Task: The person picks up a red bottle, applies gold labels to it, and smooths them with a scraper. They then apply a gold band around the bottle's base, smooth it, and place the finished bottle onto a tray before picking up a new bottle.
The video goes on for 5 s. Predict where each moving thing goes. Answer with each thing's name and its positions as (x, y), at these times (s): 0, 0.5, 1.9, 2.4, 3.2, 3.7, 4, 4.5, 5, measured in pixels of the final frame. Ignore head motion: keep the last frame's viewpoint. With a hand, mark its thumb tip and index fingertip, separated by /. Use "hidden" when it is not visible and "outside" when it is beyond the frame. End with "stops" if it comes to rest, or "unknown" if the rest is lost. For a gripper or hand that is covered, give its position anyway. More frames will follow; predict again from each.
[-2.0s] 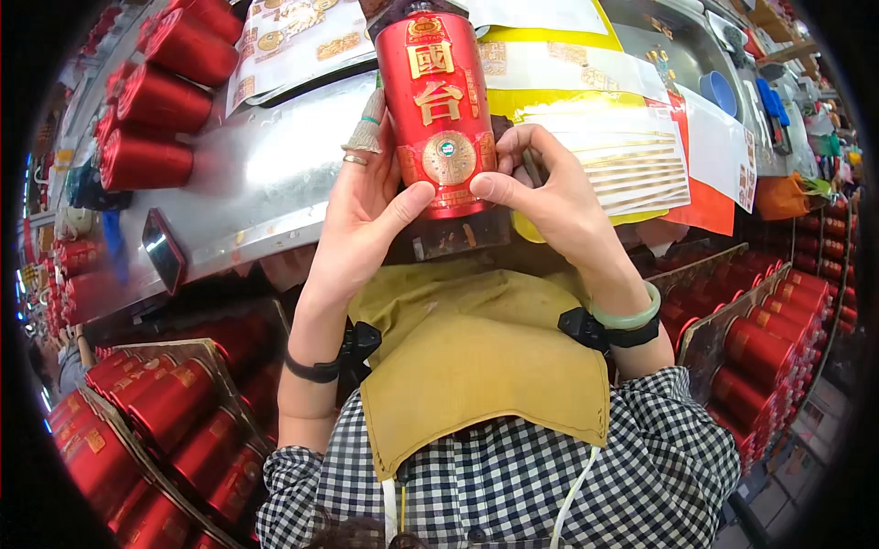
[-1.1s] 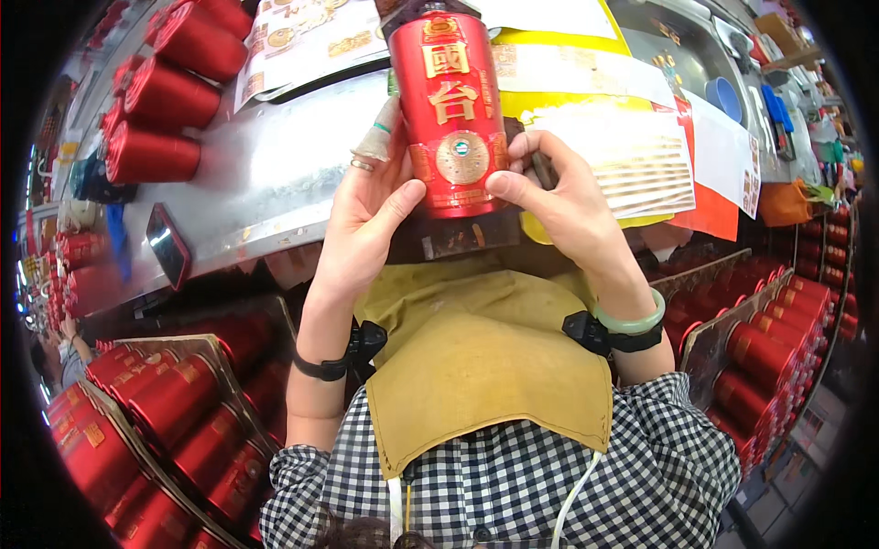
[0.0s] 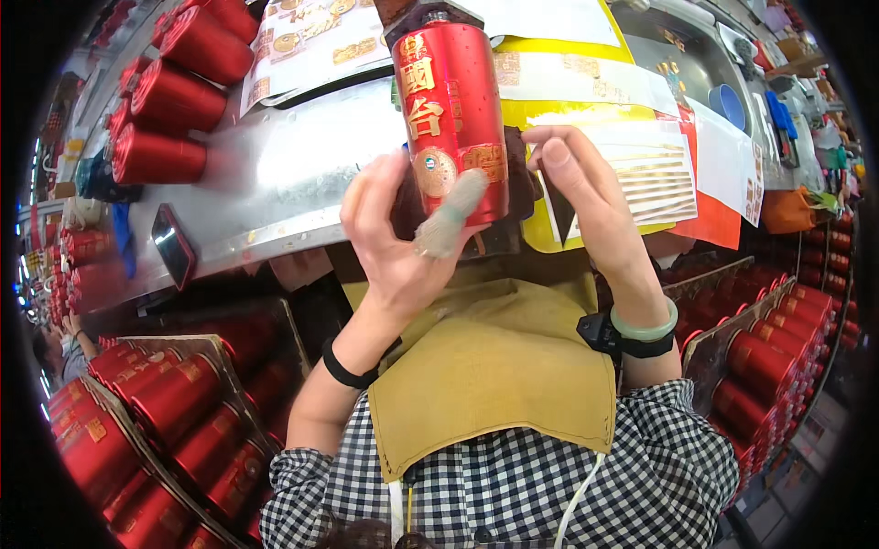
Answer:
dark green scraper card: (556, 203) (445, 201) (453, 209) (438, 207) (492, 131) (452, 234) (435, 215) (489, 64) (504, 239)
left hand: (460, 209)/(467, 187) (472, 206)/(416, 141) (444, 206)/(414, 148) (464, 206)/(404, 132) (460, 209)/(429, 133) (475, 205)/(393, 125) (476, 206)/(405, 120) (468, 214)/(397, 141) (447, 220)/(424, 161)
right hand: (543, 150)/(524, 148) (494, 206)/(474, 196) (499, 219)/(470, 217) (490, 192)/(468, 179) (540, 146)/(516, 124) (500, 237)/(470, 236) (492, 208)/(465, 189) (519, 70)/(495, 60) (503, 231)/(511, 198)

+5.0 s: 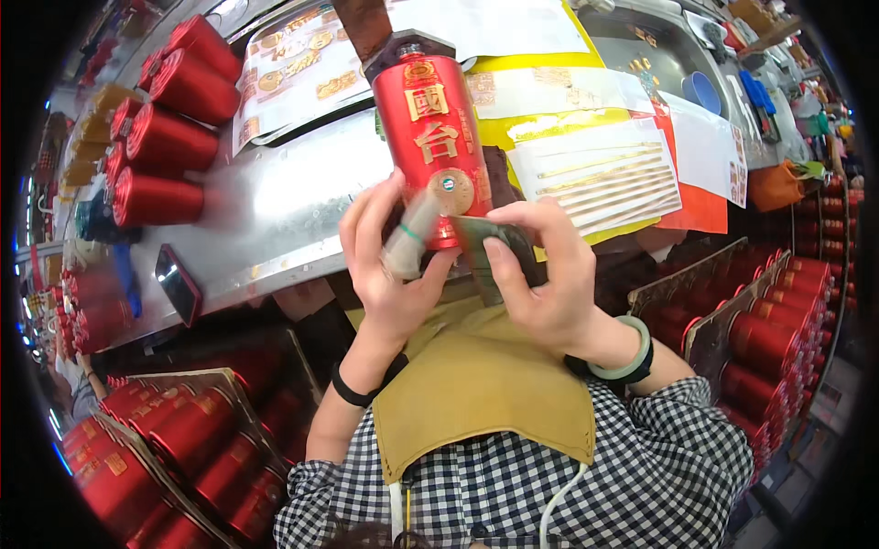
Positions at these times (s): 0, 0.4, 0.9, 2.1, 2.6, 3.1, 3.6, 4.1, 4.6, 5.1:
red bottle with gold lettering: (434, 143) (438, 139) (432, 139) (444, 137) (447, 140) (441, 138) (453, 139) (428, 158) (411, 181) (410, 180)
dark green scraper card: (494, 254) (520, 238) (533, 215) (521, 187) (544, 186) (547, 170) (536, 191) (478, 166) (504, 150) hidden
left hand: (440, 240)/(412, 187) (437, 232)/(426, 217) (463, 215)/(486, 207) (472, 223)/(420, 165) (473, 227)/(414, 164) (482, 226)/(410, 154) (490, 223)/(422, 148) (446, 240)/(387, 171) (447, 245)/(380, 191) (439, 249)/(378, 190)
right hand: (492, 246)/(497, 215) (522, 216)/(528, 201) (538, 193)/(542, 175) (522, 174)/(522, 162) (543, 163)/(546, 158) (555, 143)/(556, 135) (536, 164)/(538, 157) (512, 178)/(502, 169) (515, 187)/(506, 159) (500, 267)/(482, 257)

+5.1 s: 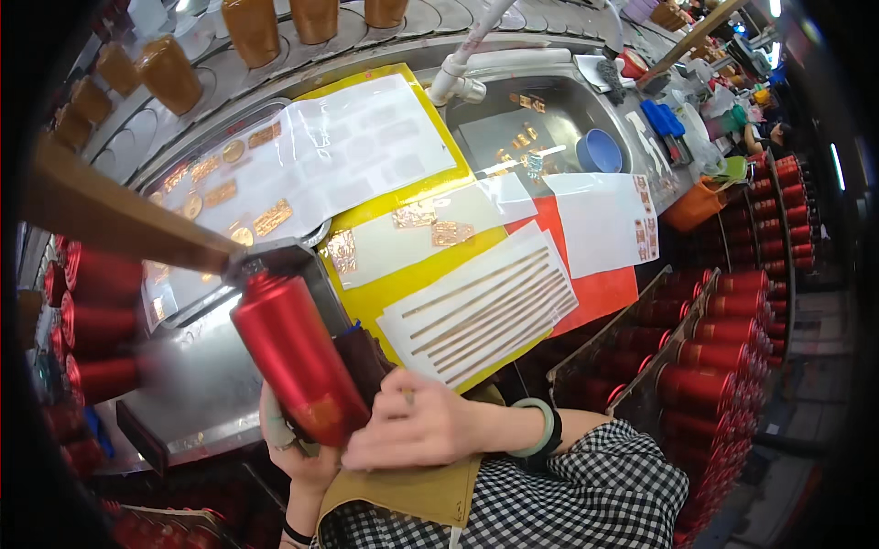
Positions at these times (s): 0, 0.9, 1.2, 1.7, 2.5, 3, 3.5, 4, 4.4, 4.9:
dark green scraper card: hidden hidden hidden (641, 270) (495, 330) hidden hidden hidden hidden hidden
gold label decal: hidden hidden (638, 243) (642, 244) (392, 359) (305, 387) (293, 370) (359, 270) (373, 166) hidden
gold label decal with medallion: (529, 102) (529, 102) (529, 102) (529, 102) (529, 102) (524, 101) (489, 109) (444, 121) (400, 136) hidden
left hand: (336, 417)/(271, 377) (328, 408)/(270, 382) (324, 408)/(269, 384) (325, 407)/(269, 383) (394, 408)/(356, 324) (297, 402)/(239, 350) (276, 394)/(223, 332) (356, 272)/(360, 188) (373, 156)/(373, 97) (403, 148)/(378, 102)
right hand: (374, 456)/(355, 459) (595, 183)/(615, 196) (645, 228)/(641, 244) (635, 242)/(640, 246) (444, 367)/(417, 351) (533, 105)/(540, 100) (526, 94)/(524, 91) (461, 108)/(461, 97) (401, 137)/(398, 116) (431, 101)/(421, 97)

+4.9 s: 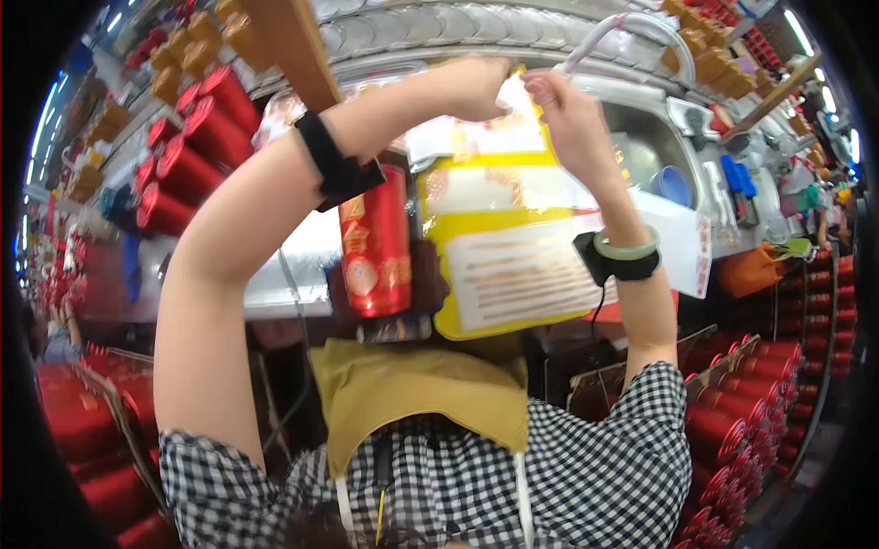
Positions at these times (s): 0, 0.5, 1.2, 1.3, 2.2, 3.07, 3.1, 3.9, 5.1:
red bottle with gold lettering: (375, 239) (372, 242) (376, 238) (376, 239) (368, 253) (369, 208) (370, 204) (377, 168) (355, 264)
dark green scraper card: hidden (391, 253) (520, 221) (518, 218) outside outside outside outside hidden
thin gold band strip: hidden hidden (495, 248) (498, 246) outside outside outside outside hidden
left hand: (507, 119)/(496, 84) (403, 319)/(344, 238) (391, 306)/(344, 241) (393, 305)/(345, 240) (360, 270)/(362, 250) (383, 149)/(402, 157) (385, 147)/(403, 155) (413, 106)/(404, 118) (383, 315)/(318, 262)
right hand: (534, 84)/(528, 84) (431, 261)/(410, 249) (511, 238)/(513, 222) (511, 235)/(512, 220) outside outside outside outside outside

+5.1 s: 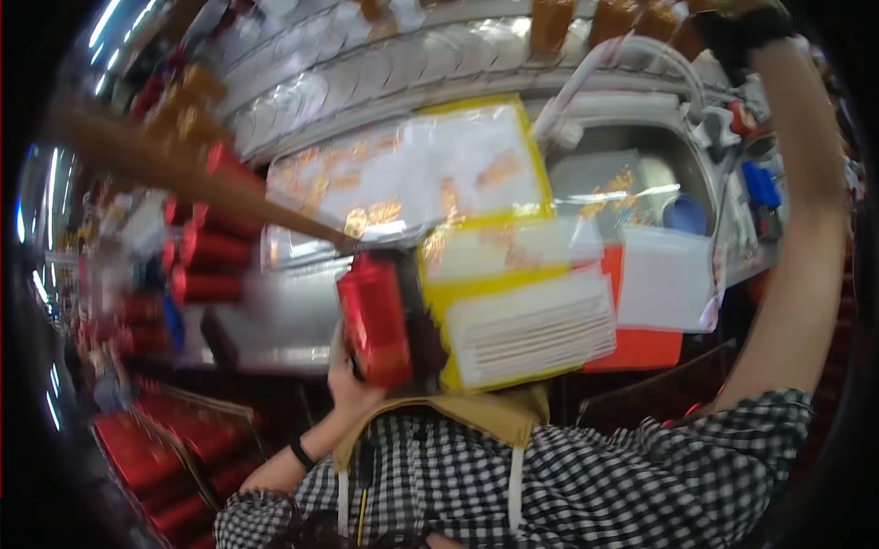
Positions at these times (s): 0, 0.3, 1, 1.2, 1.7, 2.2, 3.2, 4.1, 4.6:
red bottle with gold lettering: (375, 323) (372, 302) (390, 298) (391, 295) (393, 291) (393, 298) (385, 307) stops
dark green scraper card: hidden hidden (392, 369) (421, 298) (395, 287) (370, 277) (522, 209) hidden hidden
square gold seal decal: (519, 262) (519, 262) (519, 262) (519, 262) (519, 262) (519, 262) (519, 262) (546, 246) (584, 223)
left hand: (402, 364)/(343, 318) (403, 355)/(336, 312) (410, 351)/(369, 298) (410, 351)/(367, 299) (415, 352)/(364, 298) (408, 352)/(349, 297) (411, 358)/(356, 320) (410, 360)/(344, 314) (404, 358)/(344, 314)
right hand: outside (426, 177)/(424, 143) (415, 365)/(401, 369) (432, 299)/(419, 295) (396, 368)/(380, 368) (393, 279)/(380, 280) (526, 207)/(532, 176) (561, 253)/(549, 238) (582, 219)/(591, 214)

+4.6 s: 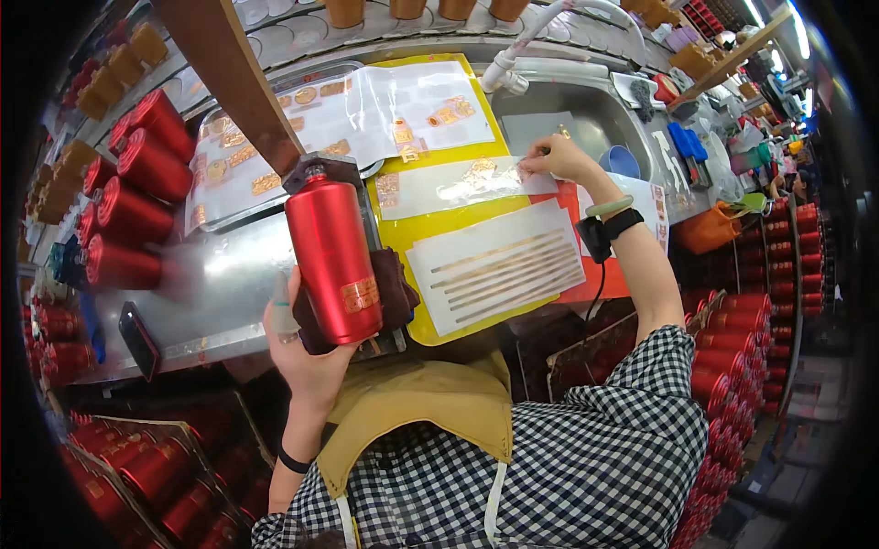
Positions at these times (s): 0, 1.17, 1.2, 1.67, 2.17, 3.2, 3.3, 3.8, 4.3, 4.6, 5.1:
dark green scraper card: hidden (360, 202) (360, 199) (382, 199) (382, 200) (385, 206) (385, 207) (391, 209) (390, 211) (388, 215) (316, 238)
square gold seal decal: (530, 167) (322, 240) (323, 237) (331, 225) (330, 231) (330, 231) (329, 232) (329, 233) (328, 233) (330, 231) (327, 221)
left hand: (361, 326)/(285, 273) (351, 268)/(296, 212) (350, 261)/(300, 208) (349, 257)/(310, 205) (350, 259)/(307, 204) (346, 264)/(306, 208) (344, 263)/(307, 206) (315, 246)/(309, 212) (341, 259)/(304, 211) (345, 261)/(306, 212) (380, 341)/(303, 238)
right hand: (524, 168)/(530, 165) (337, 212)/(323, 190) (336, 210)/(325, 188) (330, 213)/(362, 193) (329, 213)/(359, 194) (332, 213)/(361, 197) (331, 216)/(360, 198) (339, 208)/(363, 197) (338, 215)/(364, 196) (360, 190)/(367, 176) (352, 266)/(326, 263)

